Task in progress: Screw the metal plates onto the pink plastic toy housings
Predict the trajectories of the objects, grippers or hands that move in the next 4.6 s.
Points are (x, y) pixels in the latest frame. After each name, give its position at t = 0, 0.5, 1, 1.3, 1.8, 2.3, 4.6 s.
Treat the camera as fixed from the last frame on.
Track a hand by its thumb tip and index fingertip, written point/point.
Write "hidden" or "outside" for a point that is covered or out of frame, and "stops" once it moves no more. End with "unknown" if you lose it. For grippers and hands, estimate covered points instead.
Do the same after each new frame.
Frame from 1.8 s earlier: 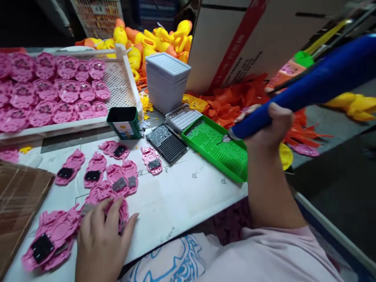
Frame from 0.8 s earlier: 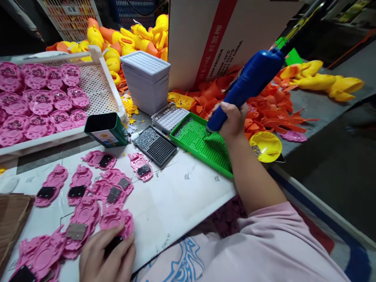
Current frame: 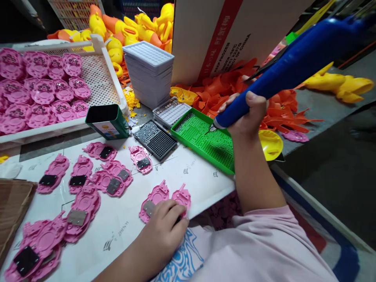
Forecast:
blue electric screwdriver: (282, 77) (255, 82) (258, 82) (276, 91) (225, 150) (201, 171) (255, 76)
pink toy housing with black plate: (180, 204) (180, 196) (178, 194) (178, 194) (177, 196) (177, 198) (173, 191)
left hand: (182, 222)/(188, 221) (182, 215)/(189, 213) (178, 215)/(187, 211) (176, 212)/(182, 204) (176, 211)/(181, 202) (178, 212)/(182, 204) (173, 205)/(174, 194)
right hand: (245, 96)/(243, 99) (227, 99)/(229, 101) (231, 98)/(231, 101) (254, 104)/(243, 96) (212, 173)/(199, 144) (199, 194)/(186, 157) (218, 93)/(227, 98)

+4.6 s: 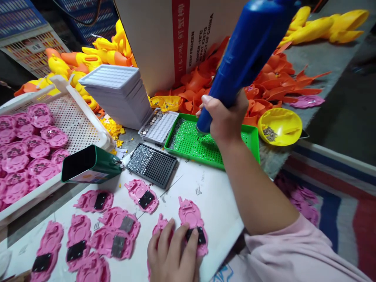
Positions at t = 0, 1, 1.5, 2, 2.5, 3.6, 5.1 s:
blue electric screwdriver: (244, 59) (173, 122) (164, 124) (172, 137) (248, 38) (227, 70) (247, 57)
pink toy housing with black plate: (193, 226) (182, 219) (181, 219) (183, 222) (232, 242) hidden hidden
pink toy housing with grey plate: (159, 235) (159, 235) (159, 235) (159, 235) (159, 235) (180, 232) (188, 221)
left hand: (200, 247)/(195, 232) (188, 242)/(184, 224) (184, 242)/(184, 224) (183, 239)/(184, 223) (226, 266)/(231, 253) (189, 275)/(200, 249) (185, 255)/(195, 231)
right hand: (203, 95)/(217, 96) (154, 174)/(147, 153) (146, 191)/(145, 167) (148, 216)/(143, 188) (207, 90)/(212, 87) (199, 96)/(209, 97) (209, 97)/(216, 98)

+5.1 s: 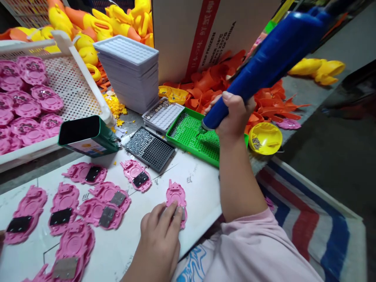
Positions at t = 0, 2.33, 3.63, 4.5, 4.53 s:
blue electric screwdriver: (264, 67) (255, 78) (259, 70) (246, 75) (247, 76)
left hand: (169, 229)/(182, 210) (172, 222)/(177, 208) stops
right hand: (223, 94)/(227, 97) (224, 101)/(225, 97) (220, 94)/(225, 98) (212, 99)/(217, 99) (212, 99)/(217, 99)

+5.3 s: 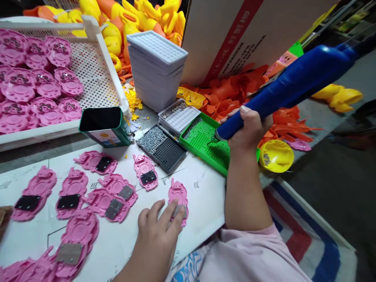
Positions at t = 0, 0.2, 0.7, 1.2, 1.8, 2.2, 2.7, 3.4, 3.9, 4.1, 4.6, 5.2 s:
blue electric screwdriver: (285, 89) (282, 88) (298, 87) (257, 120) (221, 136) (208, 136) (210, 136) (213, 139) (219, 187) (222, 188) (215, 171) (206, 138)
pink toy housing with grey plate: (178, 201) (178, 201) (178, 201) (176, 202) (174, 203) (173, 203) (173, 204) (170, 202) (168, 203) (168, 203) (169, 203) (172, 203)
left hand: (176, 222)/(184, 210) (176, 222)/(184, 210) (176, 222)/(184, 210) (179, 224)/(182, 211) (176, 224)/(180, 211) (176, 224)/(180, 210) (176, 224)/(179, 210) (176, 224)/(176, 209) (167, 220)/(169, 227) (165, 219)/(170, 226) (172, 221)/(172, 218) (176, 225)/(178, 212)
right hand: (243, 108)/(246, 110) (239, 109)/(242, 110) (249, 109)/(253, 111) (238, 146)/(217, 125) (214, 168)/(187, 133) (198, 171)/(175, 141) (199, 172)/(176, 140) (214, 179)/(180, 140) (187, 170)/(199, 216) (187, 177)/(199, 220) (216, 190)/(179, 149) (197, 179)/(173, 146)

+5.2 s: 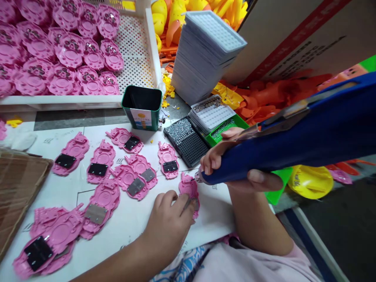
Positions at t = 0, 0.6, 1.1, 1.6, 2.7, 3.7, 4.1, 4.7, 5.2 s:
blue electric screwdriver: (294, 137) (308, 160) outside outside (367, 109) (374, 234) (374, 234) (352, 259) outside
pink toy housing with grey plate: (189, 195) (190, 195) (235, 259) hidden hidden hidden hidden hidden hidden
pink toy housing with grey plate: (100, 208) (100, 208) (100, 208) (108, 194) (192, 209) stops
left hand: (189, 216)/(195, 205) (193, 218)/(196, 206) outside/(239, 265) (116, 201)/(100, 177) (198, 227)/(203, 207) (192, 221)/(195, 213) (192, 221)/(195, 213) (192, 220)/(194, 215) (189, 225)/(195, 213)
right hand: (261, 179)/(232, 138) (267, 202)/(232, 153) outside (375, 136)/(370, 118) (307, 115)/(300, 119) (332, 250)/(307, 198) (323, 246)/(300, 196) (279, 266)/(264, 204) outside

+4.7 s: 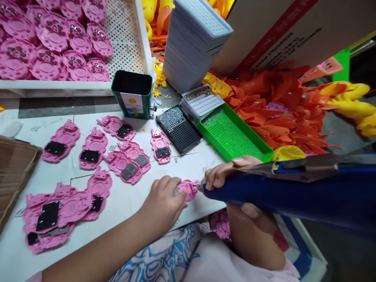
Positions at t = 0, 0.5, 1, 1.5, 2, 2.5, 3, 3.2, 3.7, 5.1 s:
blue electric screwdriver: (297, 192) outside (330, 91) (330, 89) (363, 103) (352, 133) (362, 130) (333, 126) (302, 125) (317, 176)
pink toy housing with grey plate: (184, 191) (182, 190) (184, 190) (183, 190) (183, 189) (180, 187) (178, 182) (177, 182) (178, 183) (213, 204)
left hand: (183, 200)/(185, 195) (180, 204)/(186, 193) (166, 214)/(189, 198) (175, 210)/(193, 201) (182, 209)/(191, 198) (182, 204)/(191, 194) (181, 200)/(187, 188) (182, 199)/(186, 189) (182, 201)/(186, 191) (217, 235)/(217, 219)
right hand: (246, 210)/(238, 166) (329, 121)/(329, 109) (279, 98)/(281, 102) (276, 98)/(275, 103) (308, 114)/(305, 106) (322, 137)/(309, 127) (317, 154)/(296, 132) (277, 162)/(257, 118) (248, 161)/(231, 121) (368, 169)/(348, 122)

